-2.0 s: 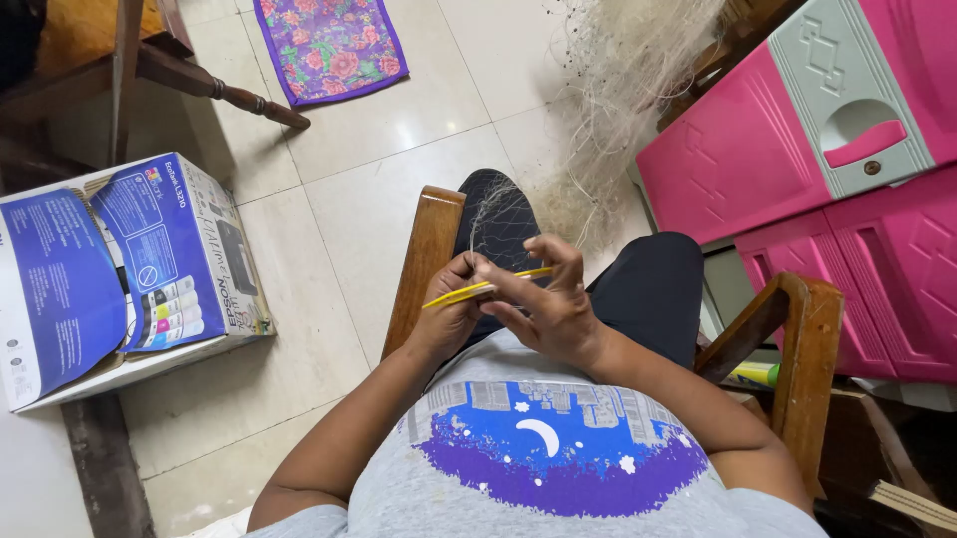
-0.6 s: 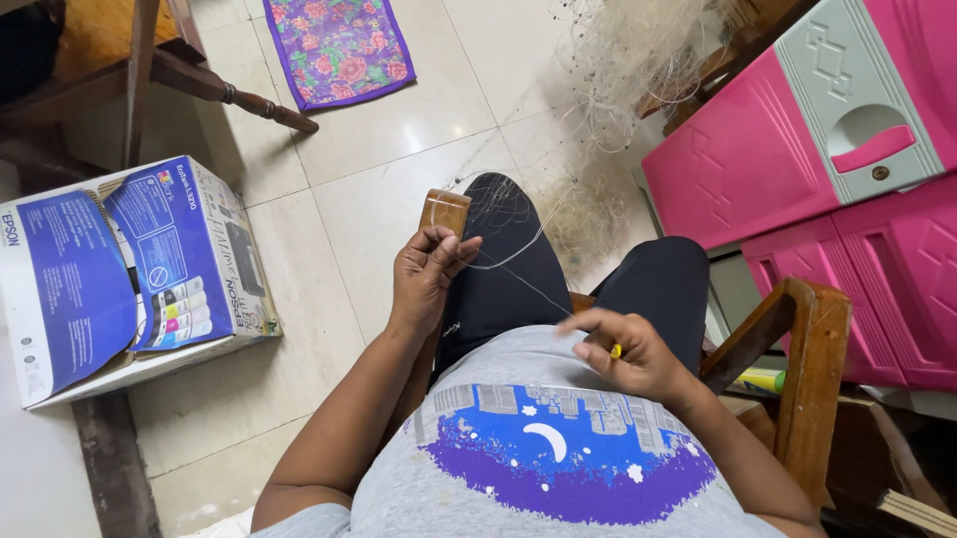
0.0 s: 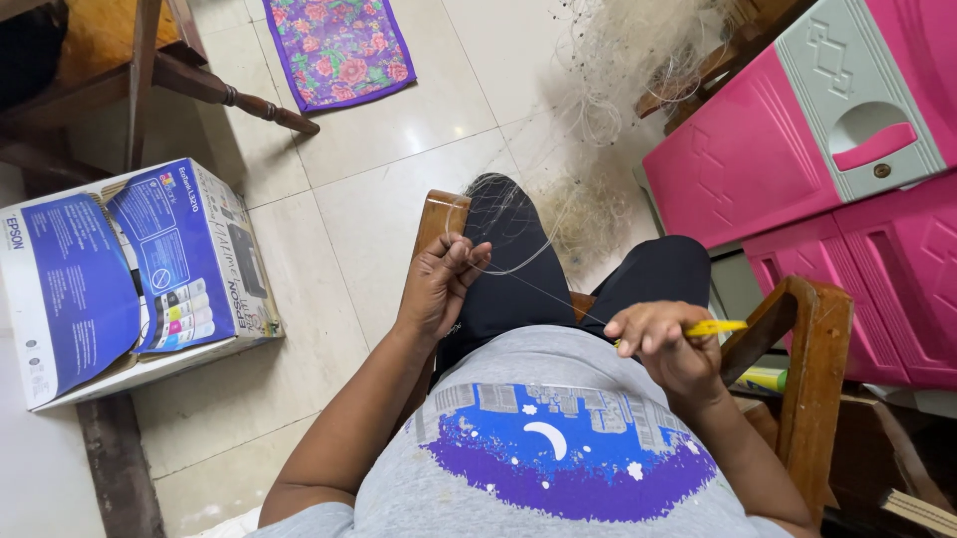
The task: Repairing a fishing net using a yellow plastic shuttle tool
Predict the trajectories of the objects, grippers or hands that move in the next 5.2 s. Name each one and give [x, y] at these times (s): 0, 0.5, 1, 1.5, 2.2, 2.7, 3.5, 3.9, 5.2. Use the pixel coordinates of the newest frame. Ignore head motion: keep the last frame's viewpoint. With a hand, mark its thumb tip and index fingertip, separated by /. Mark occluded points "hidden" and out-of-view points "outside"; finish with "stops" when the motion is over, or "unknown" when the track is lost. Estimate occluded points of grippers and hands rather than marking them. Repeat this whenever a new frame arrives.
yellow plastic netting shuttle: [691, 329] [550, 325] [508, 287] [506, 291] [573, 336] [597, 315] [562, 326] [516, 318] [533, 297]
left hand: [461, 244]/[462, 243] [491, 288]/[481, 281] [482, 286]/[467, 282] [490, 292]/[480, 287] [486, 279]/[468, 277] [475, 278]/[458, 279] [500, 276]/[502, 278] [504, 266]/[482, 259] [499, 264]/[480, 260]
right hand: [676, 331]/[648, 354] [521, 337]/[500, 329] [514, 283]/[510, 295] [512, 284]/[511, 285] [569, 347]/[565, 338] [570, 319]/[559, 315] [533, 339]/[523, 337] [527, 319]/[498, 323] [539, 303]/[540, 240]

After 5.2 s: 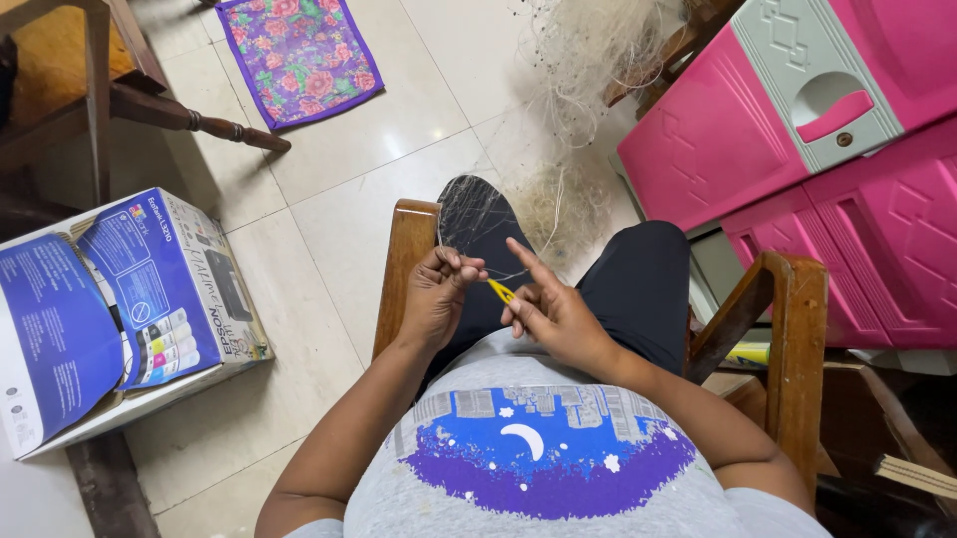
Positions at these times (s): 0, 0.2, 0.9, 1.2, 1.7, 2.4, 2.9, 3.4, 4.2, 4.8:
yellow plastic netting shuttle: [508, 297] [512, 276] [629, 288] [533, 269] [501, 278] [535, 336] [531, 313] [502, 299] [498, 305] [527, 300]
left hand: [474, 267]/[455, 264] [490, 280]/[470, 276] [482, 286]/[461, 285] [479, 305]/[458, 301] [478, 309]/[457, 304] [459, 297]/[440, 295] [464, 299]/[448, 295] [474, 305]/[457, 296] [484, 300]/[466, 294] [478, 291]/[455, 288]
right hand: [515, 303]/[509, 240] [514, 282]/[502, 252] [663, 294]/[658, 288] [535, 277]/[525, 265] [507, 275]/[502, 272] [532, 362]/[528, 351] [524, 321]/[512, 308] [512, 299]/[498, 289] [483, 311]/[484, 310] [505, 311]/[500, 290]

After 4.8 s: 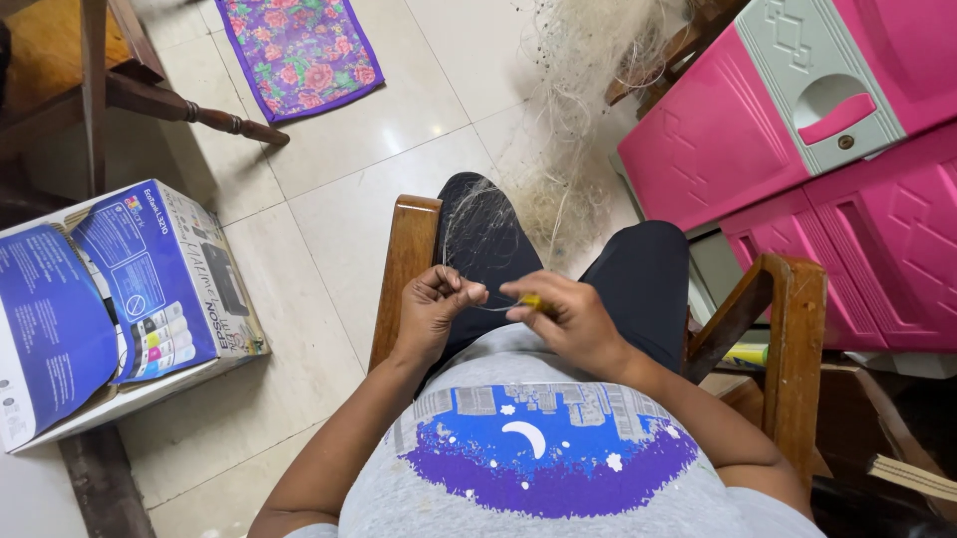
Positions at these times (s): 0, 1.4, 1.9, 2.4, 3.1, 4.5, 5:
yellow plastic netting shuttle: [531, 300] [525, 331] [551, 267] [527, 265] [494, 303] [524, 282] [529, 275]
left hand: [481, 290]/[457, 286] [497, 310]/[479, 312] [457, 273]/[456, 277] [457, 271]/[460, 272] [484, 269]/[487, 270] [481, 287]/[465, 282] [485, 290]/[472, 284]
right hand: [509, 310]/[504, 290] [495, 336]/[488, 339] [521, 270]/[514, 270] [503, 272]/[511, 267] [479, 313]/[473, 314] [531, 290]/[518, 273] [517, 279]/[505, 284]

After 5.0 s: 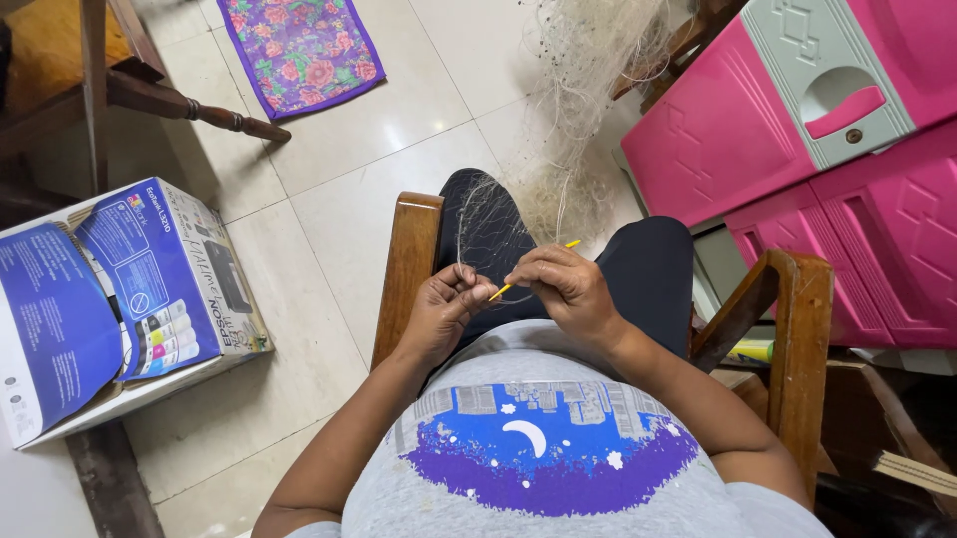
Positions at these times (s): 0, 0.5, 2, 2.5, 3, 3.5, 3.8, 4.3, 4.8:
yellow plastic netting shuttle: [531, 272] [523, 311] [546, 303] [531, 303] [544, 276] [564, 300] [575, 317] [571, 309] [571, 310]
translucent fishing net: [571, 134] [574, 134] [570, 138] [573, 138] [583, 136] [599, 127] [596, 127] [597, 136] [600, 137]
left hand: [487, 287]/[473, 281] [479, 277]/[466, 274] [465, 268]/[453, 266] [466, 262]/[458, 255] [517, 289]/[516, 278] [534, 267]/[530, 269] [532, 250]/[530, 256] [527, 256]/[525, 262] [523, 254]/[521, 260]
right hand: [518, 275]/[507, 281] [529, 325]/[527, 321] [520, 297]/[518, 296] [513, 299]/[516, 299] [522, 287]/[520, 286] [544, 290]/[549, 268] [553, 304]/[546, 280] [572, 279]/[545, 289] [571, 280]/[545, 293]

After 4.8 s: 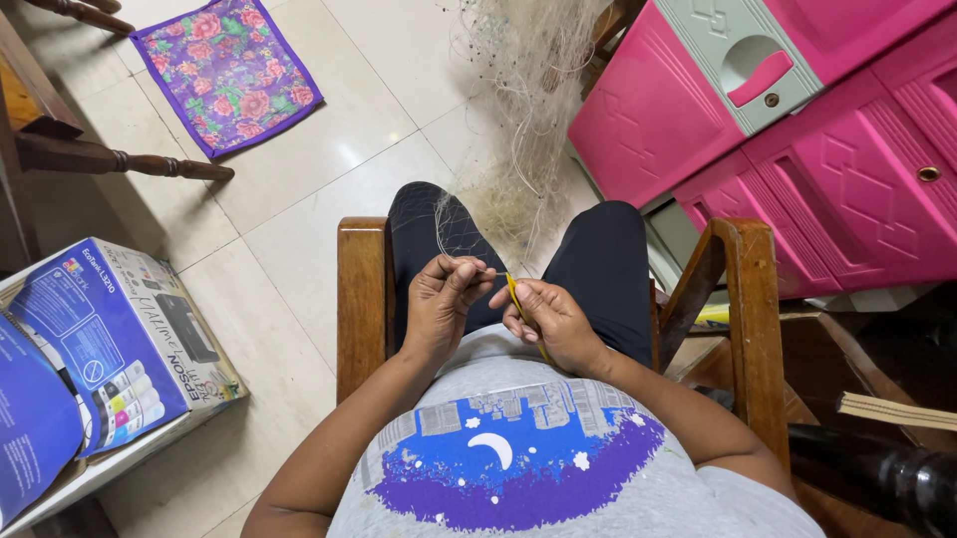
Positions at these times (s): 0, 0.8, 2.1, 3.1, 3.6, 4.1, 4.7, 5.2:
yellow plastic netting shuttle: [523, 311] [526, 311] [520, 275] [524, 335] [553, 340] [620, 365] [497, 290] [503, 305]
translucent fishing net: [523, 138] [519, 138] [517, 137] [512, 131] [524, 127] [526, 122] [499, 135] [500, 132]
left hand: [469, 263]/[468, 269] [463, 263]/[461, 268] [467, 265]/[465, 269] [430, 282]/[423, 278] [525, 256]/[515, 245] [494, 255]/[495, 248] [397, 280]/[410, 297] [432, 310]/[415, 312]
right hand: [519, 282]/[496, 298] [520, 280]/[500, 294] [518, 275]/[508, 275] [540, 326]/[531, 327] [556, 387]/[538, 393] [613, 370]/[602, 360] [494, 296]/[482, 297] [489, 294]/[463, 275]

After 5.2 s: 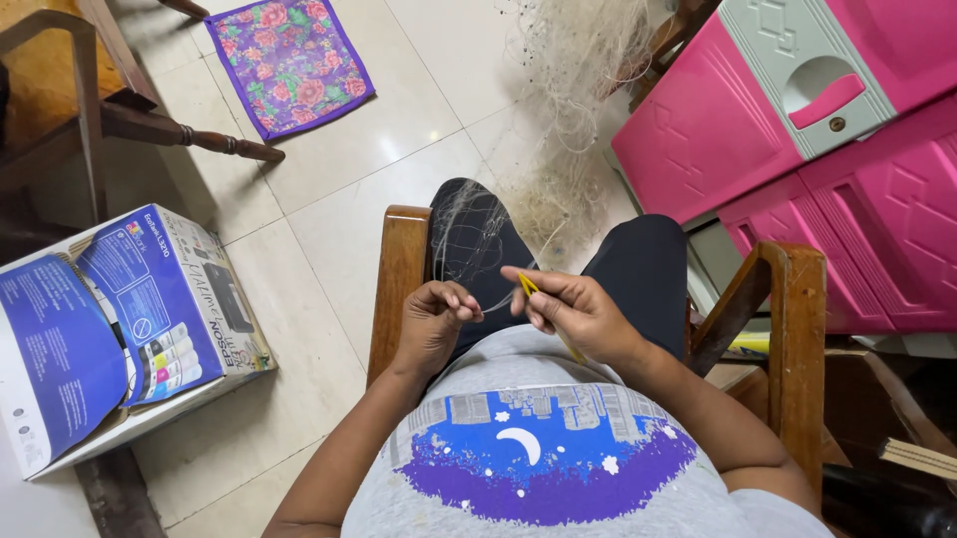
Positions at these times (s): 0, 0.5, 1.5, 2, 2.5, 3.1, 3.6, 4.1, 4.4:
yellow plastic netting shuttle: [544, 308] [501, 268] [577, 331] [540, 296] [526, 315] [508, 334] [503, 294] [519, 294] [504, 306]
left hand: [470, 306]/[453, 306] [474, 305]/[461, 304] [455, 298]/[442, 298] [473, 299]/[458, 304] [479, 288]/[466, 296] [492, 311]/[478, 308] [486, 308]/[475, 303] [486, 298]/[478, 294] [495, 289]/[485, 288]
right hand: [531, 296]/[507, 274] [498, 272]/[499, 264] [565, 335]/[572, 327] [512, 291]/[502, 270] [509, 309]/[505, 312] [504, 335]/[484, 327] [501, 290]/[500, 291] [501, 303]/[499, 302] [498, 329]/[495, 331]

